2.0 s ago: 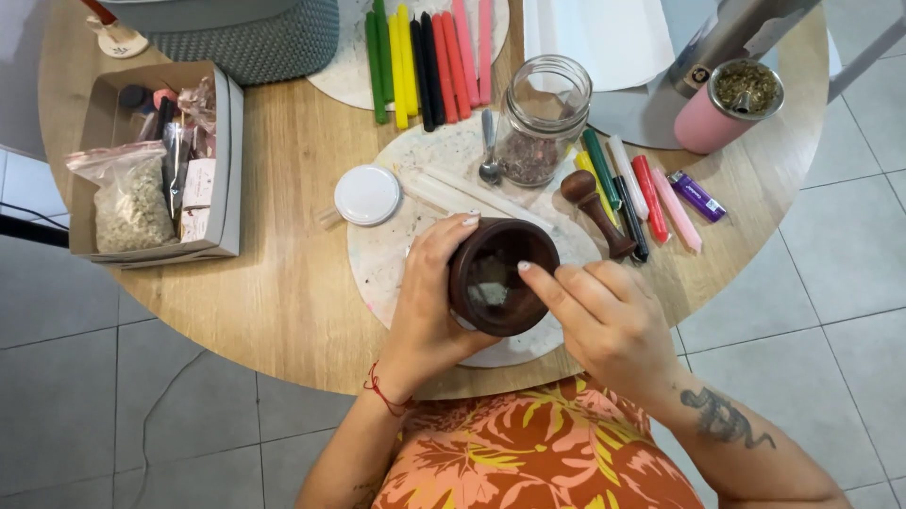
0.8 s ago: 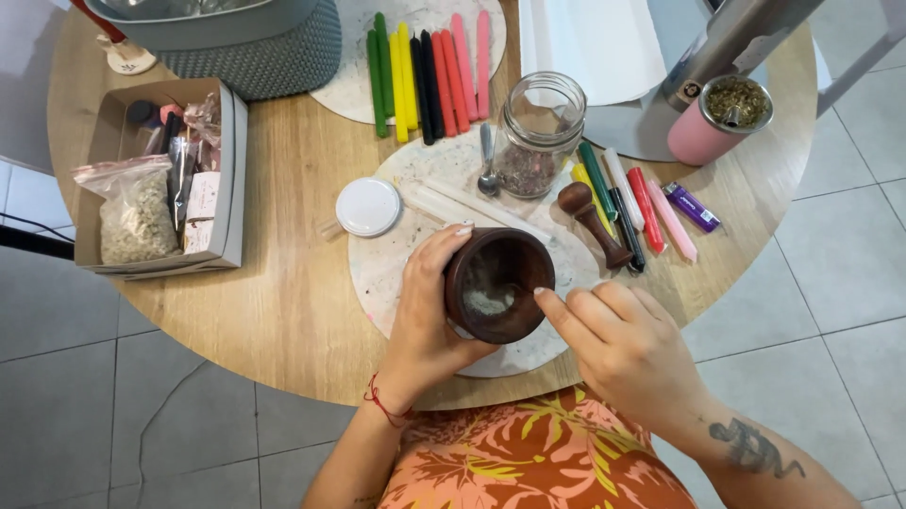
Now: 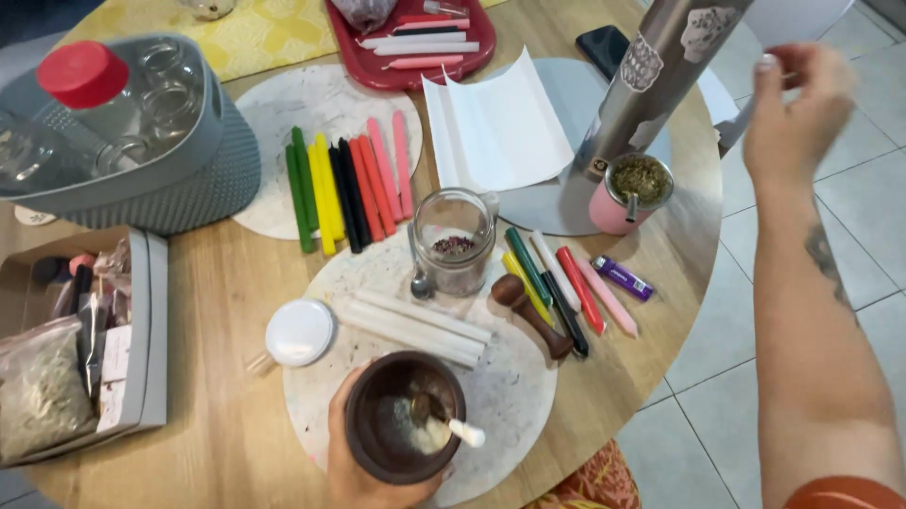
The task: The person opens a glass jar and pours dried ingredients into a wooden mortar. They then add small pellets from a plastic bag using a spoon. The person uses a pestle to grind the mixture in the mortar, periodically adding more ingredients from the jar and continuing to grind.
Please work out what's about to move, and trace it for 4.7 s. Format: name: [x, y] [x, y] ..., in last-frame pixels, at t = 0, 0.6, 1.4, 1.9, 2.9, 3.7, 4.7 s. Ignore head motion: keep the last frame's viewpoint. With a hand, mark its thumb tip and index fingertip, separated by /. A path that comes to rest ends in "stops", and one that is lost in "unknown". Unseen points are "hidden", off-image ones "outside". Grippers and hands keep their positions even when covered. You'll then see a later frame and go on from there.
dark wooden mortar: [405, 417] [412, 398] [420, 409] [432, 426] [433, 426] [422, 404] [411, 413]
black smartphone: [606, 51] [604, 39] [598, 30] [601, 21] [585, 16] [591, 22] [595, 75]
left hand: [450, 467]/[363, 370] [373, 413]/[377, 372] [383, 415]/[390, 380] [396, 405]/[417, 395] [395, 409]/[418, 399] [385, 414]/[393, 381] [449, 476]/[369, 361]
right hand: [768, 67]/[768, 61] [613, 59]/[645, 16] [593, 78]/[629, 10] [587, 66]/[633, 4] [572, 62]/[615, 1] [579, 64]/[621, 8] unknown

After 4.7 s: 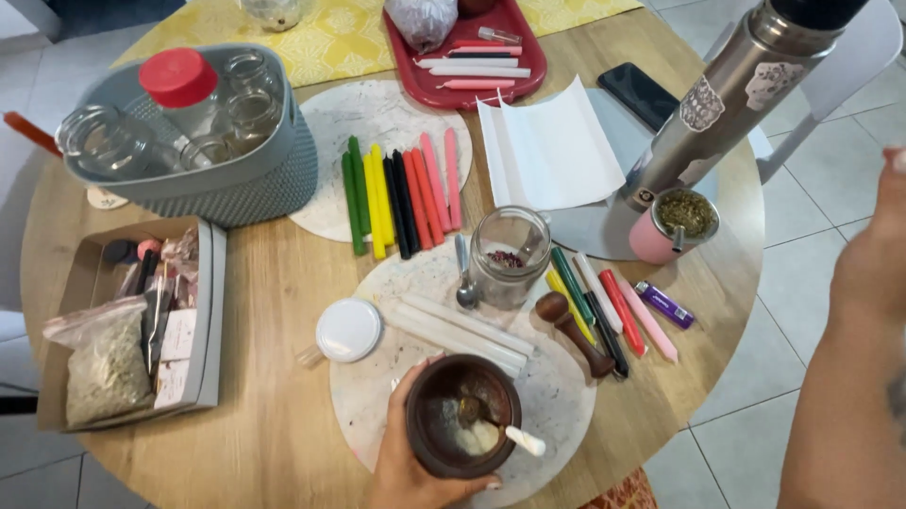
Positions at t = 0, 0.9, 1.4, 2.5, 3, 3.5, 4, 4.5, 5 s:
dark wooden mortar: [462, 416] [461, 446] [469, 443] [475, 450] [419, 424] [453, 423] [449, 451] stops
gold spoon with white handle: [498, 424] hidden hidden [502, 449] [609, 384] [566, 364] [493, 429] [363, 367] [343, 338]
left hand: [496, 480]/[421, 362] [482, 477]/[425, 395] [492, 472]/[438, 391] [498, 474]/[442, 398] [467, 458]/[377, 380] [492, 468]/[403, 377] [511, 488]/[521, 493] [364, 381]/[373, 408] [340, 351]/[343, 373]

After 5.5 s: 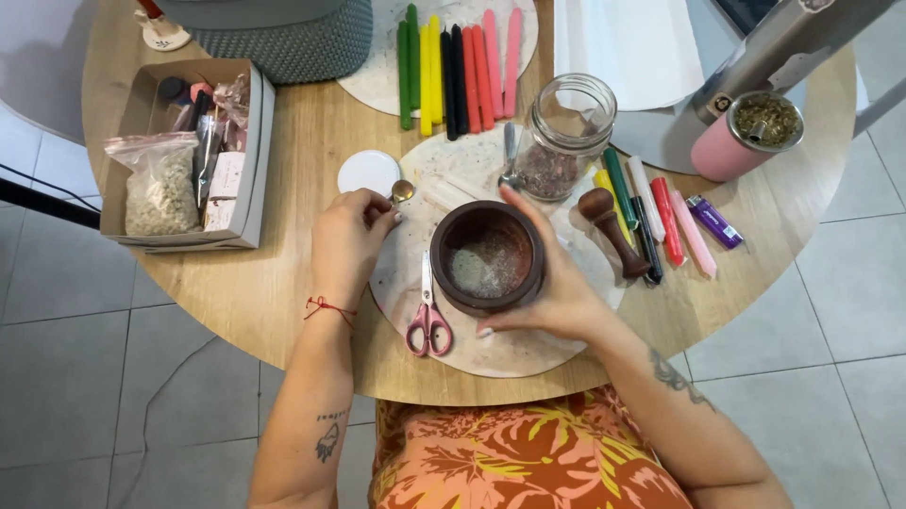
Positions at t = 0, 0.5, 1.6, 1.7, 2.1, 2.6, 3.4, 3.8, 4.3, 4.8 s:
dark wooden mortar: [487, 257] [507, 277] [503, 282] [498, 279] [491, 275] stops
glass jar of dried petals: [561, 140] [561, 140] [561, 140] [561, 140] [561, 140] [572, 130] [557, 148] [560, 143] [558, 154] [560, 160]
left hand: [395, 216]/[386, 209] [396, 219]/[385, 212] [392, 222]/[387, 211] [392, 220]/[387, 209] [392, 208]/[392, 210] [389, 204]/[390, 205] [396, 187]/[386, 158] [403, 199]/[397, 173] [407, 205]/[403, 179] [410, 208]/[406, 182]
right hand: [482, 333]/[512, 187] [492, 348]/[529, 207] [484, 345]/[537, 227] [477, 338]/[535, 227] [585, 257]/[612, 166] [533, 168]/[601, 90] [542, 174]/[549, 114] [553, 150]/[513, 159] [519, 174]/[502, 187] [520, 178]/[504, 196]

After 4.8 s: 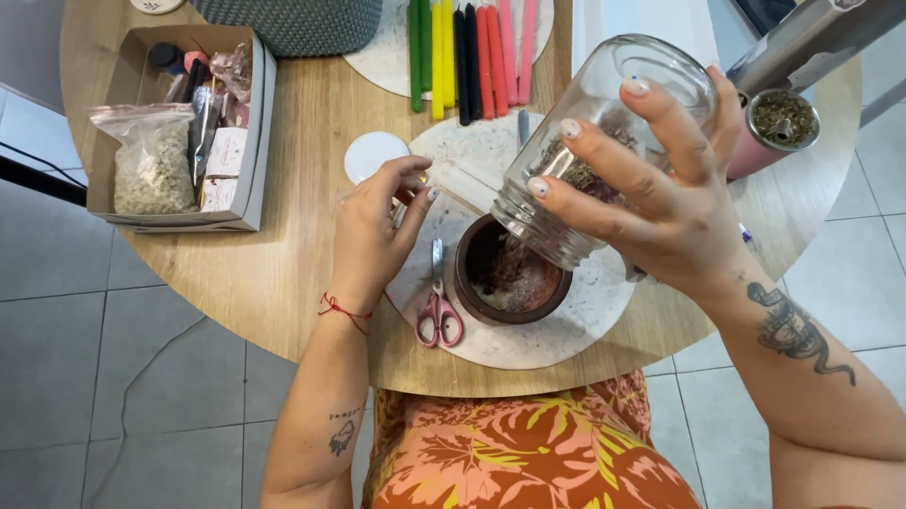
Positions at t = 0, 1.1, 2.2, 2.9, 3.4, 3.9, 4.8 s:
glass jar of dried petals: [603, 148] [605, 153] [444, 50] [310, 67] [319, 68] stops
wooden pestle: [653, 225] [653, 225] [653, 225] [653, 225] [631, 216] [553, 242] hidden
left hand: [427, 193]/[425, 166] [428, 197]/[432, 173] [485, 118]/outside [350, 89]/[251, 28] [497, 336]/[438, 206] [546, 323]/[470, 219] [541, 325]/[464, 213]
right hand: [552, 166]/[541, 184] [562, 170]/[556, 184] [449, 133]/outside [578, 120]/[570, 113] [617, 219]/[660, 225] [593, 252]/[571, 217] [514, 280]/[520, 278]

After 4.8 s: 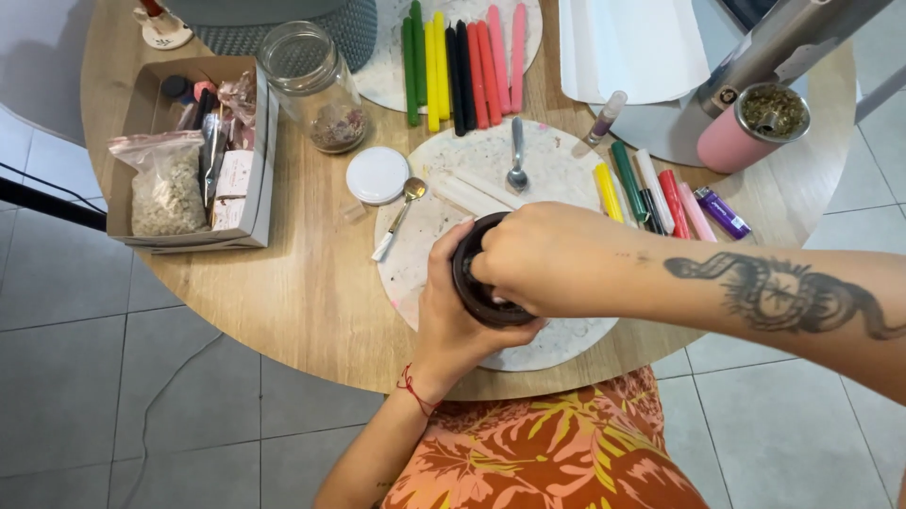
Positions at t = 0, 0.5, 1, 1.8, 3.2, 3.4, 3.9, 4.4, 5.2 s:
right hand: [510, 281]/[516, 279] [502, 265]/[512, 263] [522, 273]/[529, 256] [523, 268]/[523, 256] [506, 287]/[512, 272] [499, 262]/[512, 252] [511, 260]/[522, 247] [513, 264]/[524, 251] [490, 270]/[499, 258]

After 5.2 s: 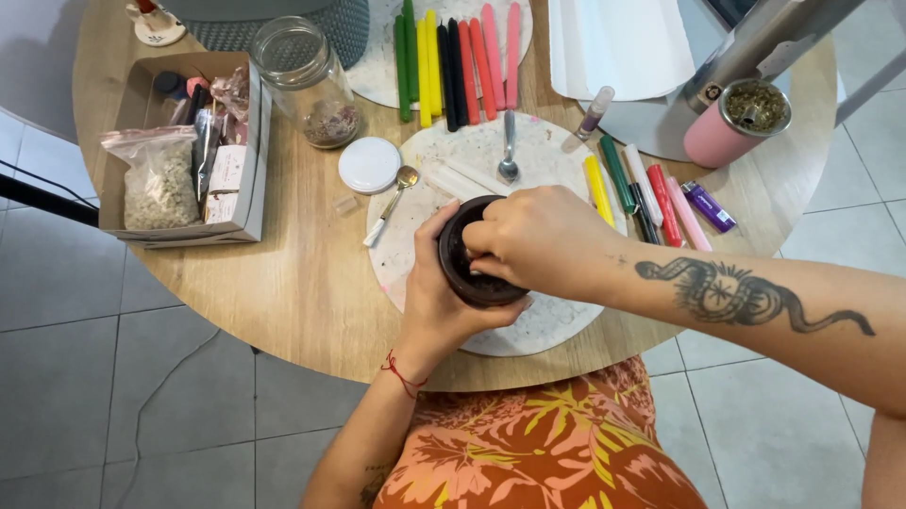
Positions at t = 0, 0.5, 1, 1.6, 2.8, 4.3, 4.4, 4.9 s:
dark wooden mortar: [490, 253] [490, 251] [493, 251] [493, 250] [503, 253] [507, 246] [504, 241] [499, 241]
wooden pestle: hidden hidden hidden hidden [645, 150] [583, 165] [571, 162] hidden
right hand: [481, 259]/[491, 247] [487, 257]/[493, 243] [491, 254]/[498, 241] [506, 248]/[511, 239] [613, 162]/[643, 140] [580, 179]/[566, 167] [570, 154]/[558, 145] [321, 131]/[303, 15]

